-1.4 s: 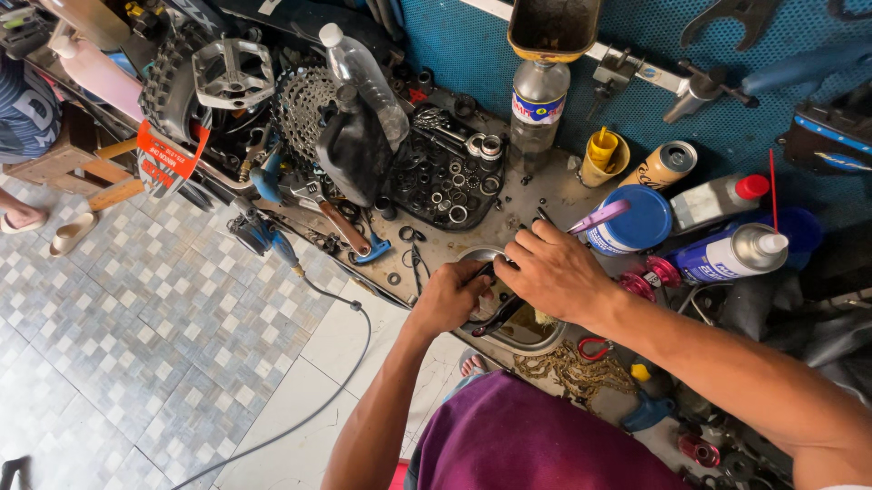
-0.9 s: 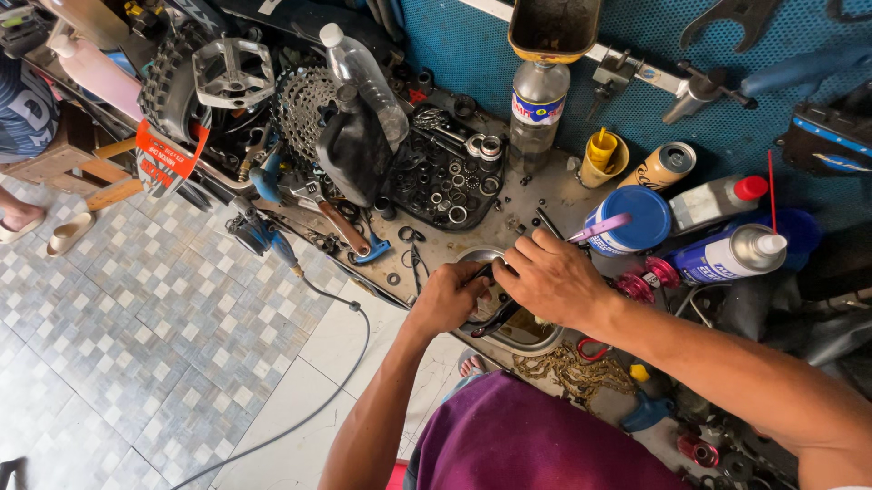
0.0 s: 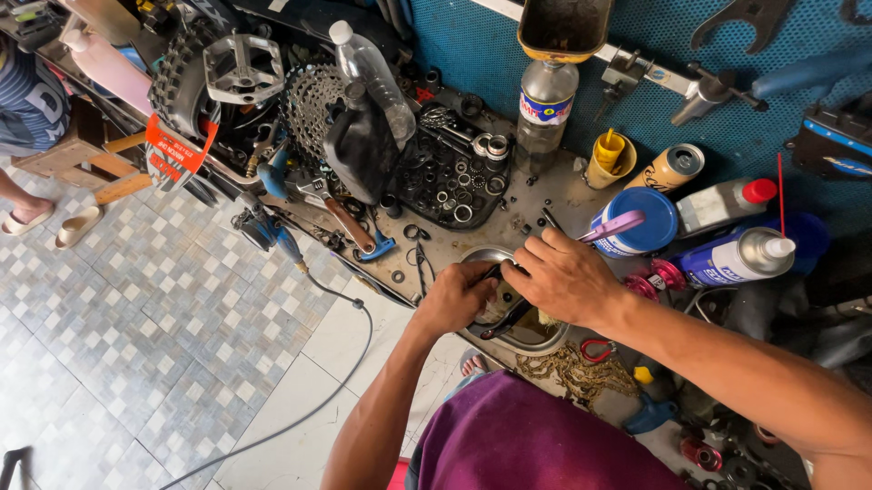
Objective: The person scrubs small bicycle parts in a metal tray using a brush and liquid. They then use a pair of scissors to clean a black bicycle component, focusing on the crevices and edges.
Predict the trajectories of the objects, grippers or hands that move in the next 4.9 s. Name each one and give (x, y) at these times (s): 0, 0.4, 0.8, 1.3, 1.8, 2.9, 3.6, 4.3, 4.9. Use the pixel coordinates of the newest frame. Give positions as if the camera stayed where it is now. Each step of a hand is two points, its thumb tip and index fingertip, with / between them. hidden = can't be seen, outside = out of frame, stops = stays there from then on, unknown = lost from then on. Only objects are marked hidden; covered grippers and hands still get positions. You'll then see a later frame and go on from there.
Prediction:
black curved bicycle component: (505, 317) (507, 318) (494, 290) (516, 306) (481, 306) (512, 322) (510, 322) (506, 302) (515, 305)
purple-handled scissors: (594, 234) (595, 233) (524, 270) (567, 352) (577, 324) (635, 270) (641, 265) (586, 348) (566, 355)
left hand: (494, 280)/(498, 284) (493, 282)/(502, 273) (488, 264)/(498, 258) (493, 261)/(508, 264) (453, 258)/(466, 276) (502, 279)/(508, 274) (500, 279)/(507, 279) (496, 267)/(509, 259) (496, 266)/(509, 257)
right hand: (520, 276)/(512, 262) (522, 275)/(519, 268) (520, 278)/(511, 275) (514, 273)/(510, 275) (477, 274)/(477, 274) (539, 283)/(526, 265) (536, 281)/(521, 265) (517, 280)/(512, 277) (509, 274)/(504, 279)

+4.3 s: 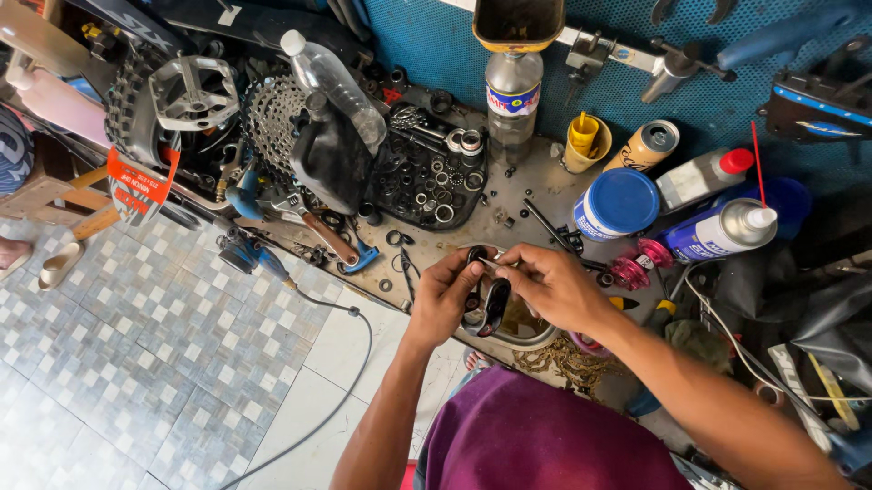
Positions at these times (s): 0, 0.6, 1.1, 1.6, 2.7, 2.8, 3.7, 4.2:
purple-handled scissors: (578, 336) (559, 345) (542, 349) (612, 256) (568, 335) (559, 340) (551, 342) (617, 270)
right hand: (502, 275)/(496, 272) (493, 270)/(489, 276) (486, 270)/(486, 273) (517, 280)/(507, 267) (490, 265)/(492, 270) (492, 264)/(490, 270) (490, 265)/(488, 270) (502, 261)/(503, 249)

